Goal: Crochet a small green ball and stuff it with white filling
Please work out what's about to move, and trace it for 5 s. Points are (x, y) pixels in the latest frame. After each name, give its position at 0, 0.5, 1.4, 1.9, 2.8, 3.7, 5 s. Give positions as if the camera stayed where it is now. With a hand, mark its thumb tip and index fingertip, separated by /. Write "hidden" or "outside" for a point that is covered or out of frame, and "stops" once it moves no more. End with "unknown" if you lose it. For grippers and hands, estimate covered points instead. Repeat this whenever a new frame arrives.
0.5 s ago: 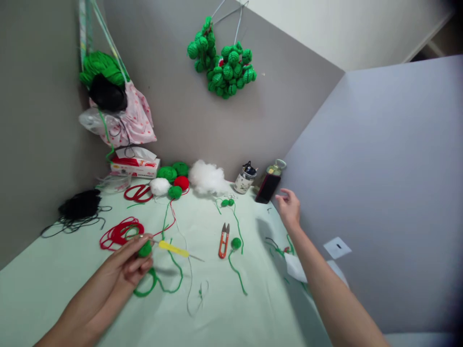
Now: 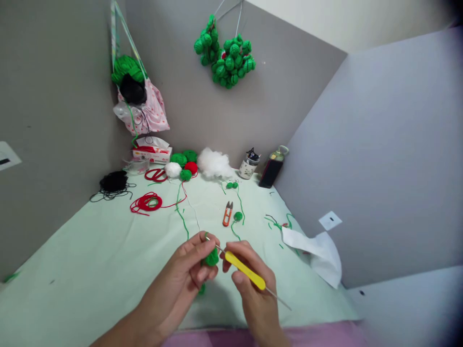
yellow-handled crochet hook: (245, 270) (248, 241) (250, 234) (262, 255) (244, 283) (253, 256) (233, 292)
small green crochet piece in progress: (211, 256) (219, 248) (216, 247) (213, 246) (218, 250) (219, 245) (218, 251)
left hand: (217, 235)/(214, 245) (220, 242)/(224, 234) (217, 245)/(219, 232) (216, 246)/(217, 232) (221, 243)/(222, 235) (224, 244)/(222, 228) (222, 250)/(220, 229)
right hand: (233, 270)/(225, 245) (234, 238)/(225, 235) (244, 229)/(233, 238) (243, 249)/(230, 246) (228, 259)/(219, 249) (228, 250)/(221, 243) (223, 263)/(214, 252)

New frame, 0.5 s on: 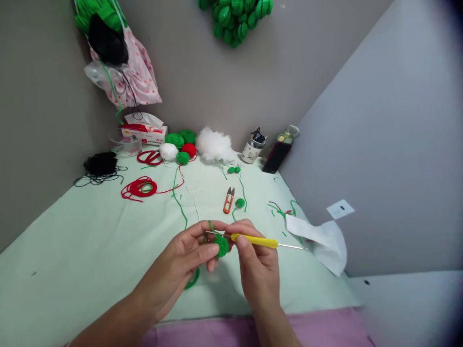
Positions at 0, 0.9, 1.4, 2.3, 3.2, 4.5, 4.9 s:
yellow-handled crochet hook: (255, 240) (258, 229) (274, 258) (250, 290) (262, 257) (236, 300) (262, 252)
right hand: (238, 236)/(226, 231) (250, 224)/(237, 233) (249, 248)/(233, 246) (230, 257)/(220, 249) (231, 247)/(222, 241) (224, 261)/(213, 251) (240, 244)/(229, 244)

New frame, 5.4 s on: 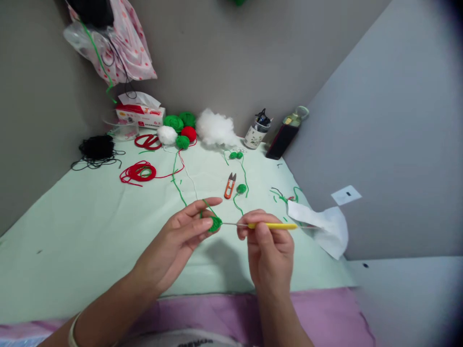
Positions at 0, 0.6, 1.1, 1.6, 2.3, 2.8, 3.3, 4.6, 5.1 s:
yellow-handled crochet hook: (273, 226) (269, 224) (275, 248) (279, 245) (273, 228) (270, 224) (243, 281) (266, 217) (277, 247)
small green crochet piece in progress: (214, 224) (216, 233) (214, 229) (217, 227) (219, 229) (218, 234) (222, 233) (223, 236) (215, 232)
left hand: (217, 219)/(220, 203) (220, 229)/(224, 210) (218, 230)/(220, 210) (222, 223)/(223, 208) (221, 225)/(225, 209) (220, 231)/(225, 214) (227, 232)/(225, 210) (226, 233)/(228, 212) (220, 233)/(222, 210)
right hand: (253, 223)/(243, 224) (255, 222)/(240, 225) (248, 240)/(236, 232) (252, 235)/(240, 230) (253, 225)/(241, 224) (256, 222)/(241, 225) (232, 244)/(220, 237) (257, 213)/(244, 222) (255, 237)/(241, 232)

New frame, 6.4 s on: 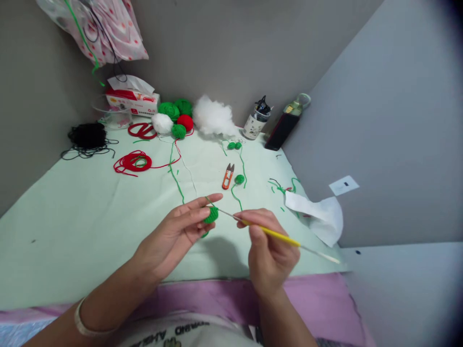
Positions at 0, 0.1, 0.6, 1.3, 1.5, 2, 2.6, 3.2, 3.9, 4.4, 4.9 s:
yellow-handled crochet hook: (272, 233) (271, 221) (265, 210) (266, 219) (250, 248) (259, 216) (270, 217) (261, 223) (260, 222) (268, 214) (271, 233)
small green crochet piece in progress: (211, 215) (216, 219) (216, 223) (219, 223) (219, 223) (221, 224) (215, 224) (219, 223) (221, 226) (214, 223) (213, 216)
left hand: (217, 209)/(222, 198) (219, 212)/(222, 195) (219, 220)/(221, 200) (222, 217)/(225, 198) (223, 214)/(223, 193) (225, 221)/(228, 203) (218, 222)/(221, 204) (223, 218)/(227, 201) (225, 222)/(229, 205) (222, 222)/(223, 203) (219, 213)/(222, 197)
right hand: (247, 223)/(236, 216) (250, 217)/(238, 215) (253, 210)/(238, 214) (251, 217)/(237, 216) (228, 225)/(217, 217) (244, 212)/(234, 211) (253, 218)/(237, 217) (245, 218)/(232, 216) (246, 217)/(233, 216) (255, 213)/(240, 217) (247, 224)/(235, 218)

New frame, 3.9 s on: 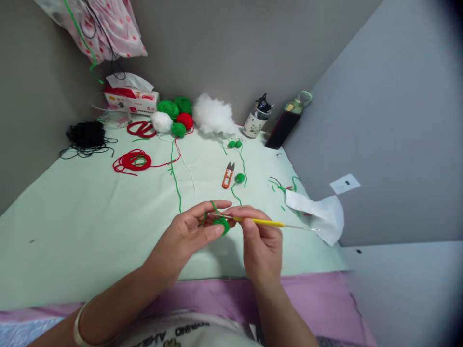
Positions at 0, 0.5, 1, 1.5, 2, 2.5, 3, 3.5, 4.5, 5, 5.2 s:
yellow-handled crochet hook: (262, 222) (270, 214) (273, 233) (276, 220) (241, 263) (265, 218) (274, 224) (275, 224) (264, 208) (236, 273) (280, 227)
small green crochet piece in progress: (221, 226) (215, 222) (213, 215) (212, 218) (217, 217) (221, 221) (216, 220) (219, 223) (221, 226) (219, 223) (216, 223)
left hand: (226, 222)/(230, 204) (222, 222)/(224, 203) (220, 212)/(222, 196) (218, 214)/(220, 199) (226, 216)/(227, 196) (225, 218)/(231, 206) (221, 220)/(224, 206) (223, 218)/(225, 200) (224, 223)/(226, 204) (224, 221)/(222, 198) (221, 217)/(225, 201)
right hand: (247, 217)/(234, 215) (256, 213)/(242, 216) (248, 224)/(236, 218) (262, 215)/(249, 216) (227, 229)/(218, 219) (246, 213)/(235, 213) (250, 220)/(236, 220) (251, 220)/(238, 221) (253, 207)/(240, 216) (227, 235)/(214, 229) (255, 222)/(242, 222)

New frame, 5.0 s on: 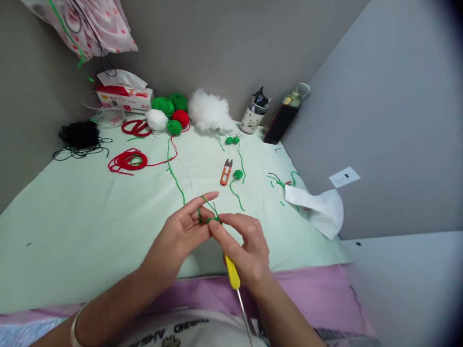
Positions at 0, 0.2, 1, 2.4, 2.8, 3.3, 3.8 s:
yellow-handled crochet hook: (231, 271) (276, 223) (257, 218) (256, 243) (263, 210) (257, 243) (263, 224)
left hand: (219, 219)/(218, 195) (216, 214)/(220, 198) (219, 217)/(222, 202) (218, 209)/(224, 203) (223, 218)/(226, 201) (217, 218)/(217, 200) (224, 219)/(226, 201)
right hand: (223, 232)/(209, 227) (250, 218)/(237, 220) (240, 213)/(230, 213) (237, 221)/(224, 215) (242, 207)/(231, 209) (231, 225)/(217, 222) (241, 216)/(228, 217)

